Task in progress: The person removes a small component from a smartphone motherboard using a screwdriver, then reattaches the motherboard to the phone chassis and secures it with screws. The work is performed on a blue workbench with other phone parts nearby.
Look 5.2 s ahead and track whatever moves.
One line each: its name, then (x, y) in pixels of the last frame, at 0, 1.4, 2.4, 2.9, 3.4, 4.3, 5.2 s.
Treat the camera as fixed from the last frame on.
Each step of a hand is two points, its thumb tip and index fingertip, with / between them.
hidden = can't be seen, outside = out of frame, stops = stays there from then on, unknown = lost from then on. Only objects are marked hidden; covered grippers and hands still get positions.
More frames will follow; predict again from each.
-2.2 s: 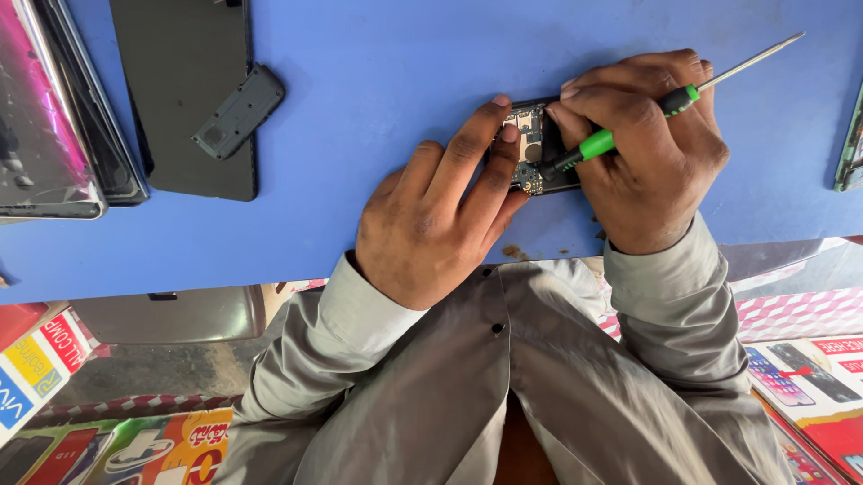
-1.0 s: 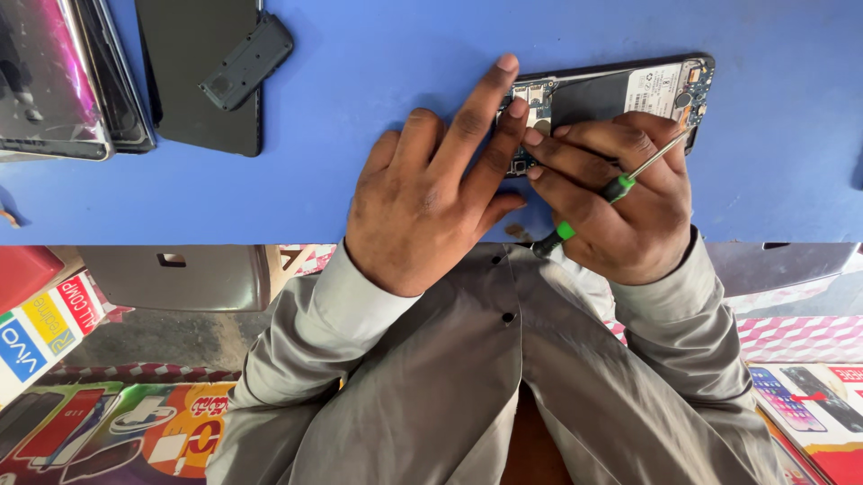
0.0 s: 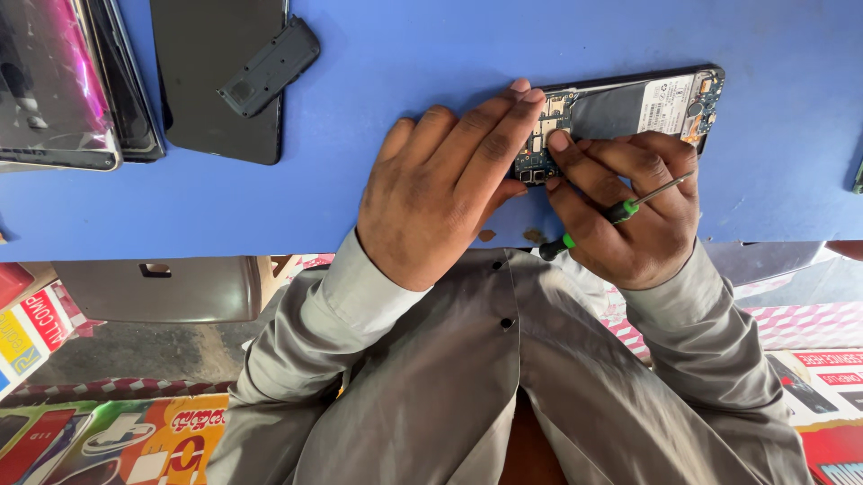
green and black screwdriver: (614, 216) (697, 155) (679, 91) (738, 129) (638, 179) (659, 75) (673, 69)
opened smartphone with exposed motherboard: (615, 121) (626, 127) (608, 123) (617, 122) (621, 117) (592, 138) (583, 140)
left hand: (521, 186)/(529, 92) (539, 187)/(546, 122) (532, 179)/(552, 114) (533, 178)/(553, 114) (527, 180)/(548, 118) stops
right hand: (563, 177)/(558, 179) (623, 141)/(614, 145) (590, 103)/(600, 86) (693, 162)/(711, 67) (605, 153)/(627, 143) (596, 100)/(608, 110) (593, 95)/(610, 110)

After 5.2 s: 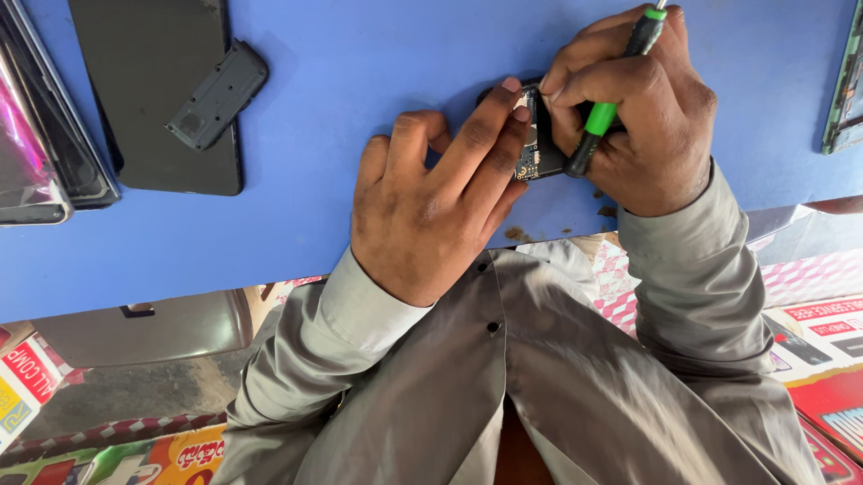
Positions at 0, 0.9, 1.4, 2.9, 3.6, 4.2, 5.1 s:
green and black screwdriver: (636, 47) (615, 53) (739, 79) (669, 40) (654, 19) (626, 70) (646, 61)
opened smartphone with exposed motherboard: (556, 128) (554, 127) (583, 121) (613, 125) (602, 108) (566, 118) (545, 115)
left hand: (510, 179)/(515, 107) (506, 180)/(509, 115) (512, 134)/(518, 117) (562, 77)/(563, 84) (533, 106)/(547, 78) (529, 182)/(523, 98) (499, 152)/(504, 116)
right hand: (560, 81)/(579, 95) (559, 92)/(571, 104) (676, 139)/(686, 72) (596, 84)/(624, 76) (574, 81)/(614, 75) (573, 91)/(583, 98) (564, 74)/(588, 87)

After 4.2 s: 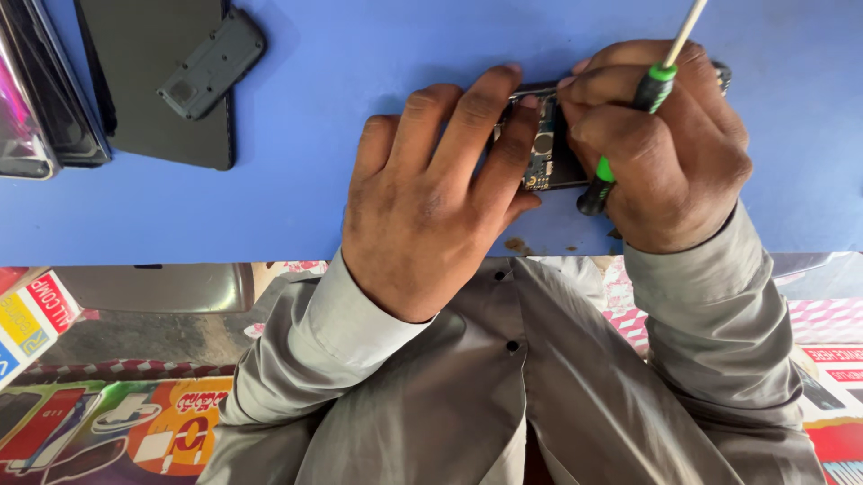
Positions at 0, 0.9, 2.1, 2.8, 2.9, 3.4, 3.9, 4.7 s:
green and black screwdriver: (650, 94) (675, 87) (664, 56) (636, 98) (629, 110) (641, 133) (636, 138) (672, 110)
opened smartphone with exposed motherboard: (573, 140) (550, 134) (540, 133) (536, 137) (535, 137) (538, 135) (541, 133) (545, 132)
left hand: (525, 203)/(526, 113) (496, 167)/(505, 129) (478, 169)/(489, 138) (475, 160)/(495, 133) (479, 160)/(495, 137) (488, 163)/(495, 139) (487, 162)/(494, 142) (487, 164)/(498, 129)
right hand: (588, 108)/(594, 121) (582, 87)/(602, 109) (598, 134)/(592, 129) (574, 119)/(584, 144) (569, 120)/(579, 144) (556, 113)/(582, 153) (547, 126)/(578, 160) (551, 88)/(595, 125)

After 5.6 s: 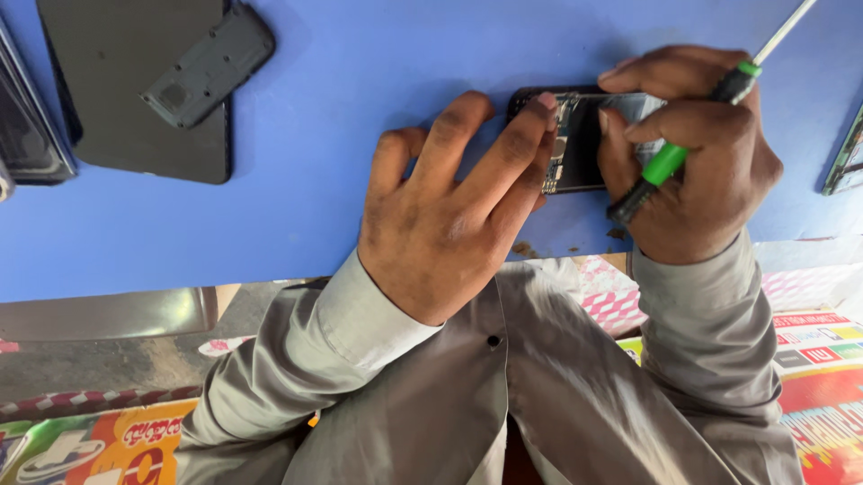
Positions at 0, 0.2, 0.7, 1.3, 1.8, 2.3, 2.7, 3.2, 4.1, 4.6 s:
green and black screwdriver: (725, 94) (800, 121) (772, 174) (733, 166) (707, 139) (710, 125) (712, 121) (716, 120) (642, 207) (620, 188)
opened smartphone with exposed motherboard: (591, 140) (610, 138) (622, 141) (631, 147) (616, 130) (607, 117) (604, 116) (606, 110) (603, 124) (600, 121)
left hand: (520, 169)/(530, 140) (531, 164)/(539, 132) (533, 197)/(549, 138) (545, 199)/(556, 156) (546, 162)/(555, 131) (541, 159)/(544, 130) (532, 168)/(556, 126) (533, 157)/(550, 122) (510, 201)/(519, 83) (510, 167)/(518, 79)
right hand: (607, 98)/(660, 122) (690, 134)/(734, 114) (815, 218)/(769, 131) (670, 200)/(700, 136) (615, 132)/(638, 117) (620, 111)/(637, 112) (618, 113)/(637, 111) (623, 111)/(639, 115) (562, 206)/(584, 196) (559, 189)/(570, 184)

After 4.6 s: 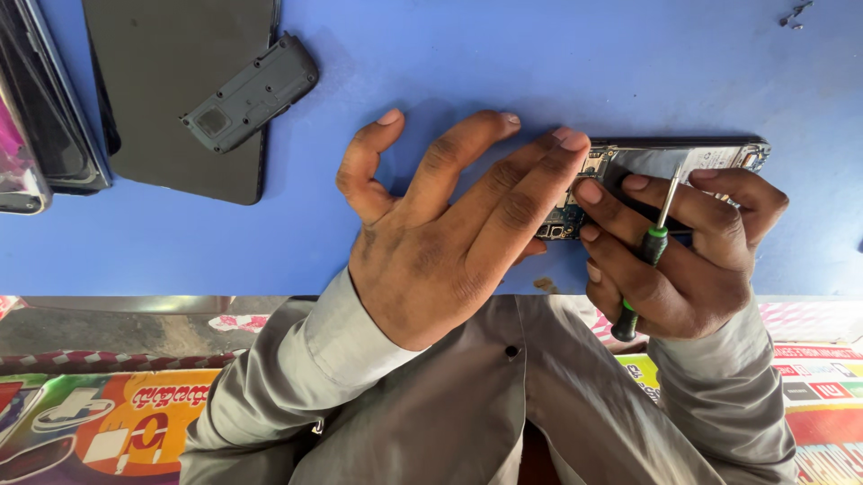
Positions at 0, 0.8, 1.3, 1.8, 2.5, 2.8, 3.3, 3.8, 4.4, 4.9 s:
green and black screwdriver: (653, 248) (647, 246) (804, 241) (706, 138) (837, 190) outside outside outside (812, 191) (827, 193)
opened smartphone with exposed motherboard: (641, 183) (636, 185) (629, 190) (600, 198) (630, 196) (628, 193) (629, 189) (632, 186) (622, 196) (622, 196)
left hand: (541, 219)/(561, 141) (550, 257)/(563, 188) (554, 244)/(543, 204) (554, 210)/(550, 211) (585, 209)/(583, 216) (591, 213)/(604, 201) (623, 196)/(633, 195) (605, 195)/(624, 187) (665, 218)/(694, 219) (668, 210)/(680, 217)
right hand: (588, 239)/(600, 237) (606, 230)/(596, 236) (702, 224)/(713, 217) (620, 180)/(624, 161) (703, 174)/(728, 171) (845, 252)/(827, 199) outside outside (681, 188)/(749, 228) (670, 196)/(741, 219)

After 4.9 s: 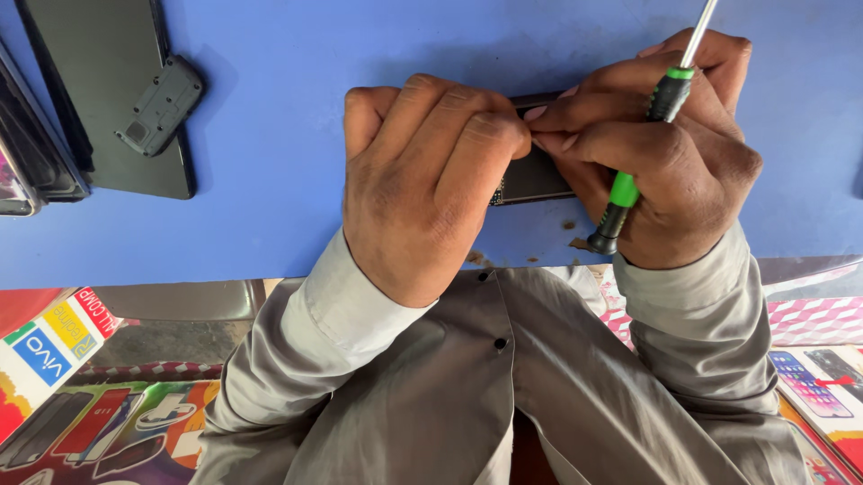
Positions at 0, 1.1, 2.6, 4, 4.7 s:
green and black screwdriver: (665, 105) (678, 119) (637, 86) (569, 145) (559, 149)
opened smartphone with exposed motherboard: (542, 156) (542, 156) (535, 146) (527, 143) (536, 141)
left hand: (505, 146)/(505, 148) (526, 149)/(506, 151) (472, 219)/(450, 138) (431, 162)/(427, 119) (433, 160)/(425, 104)
right hand: (529, 136)/(578, 145) (533, 141)/(591, 156) (527, 109)/(553, 132) (480, 110)/(503, 150) (476, 96)/(496, 138)

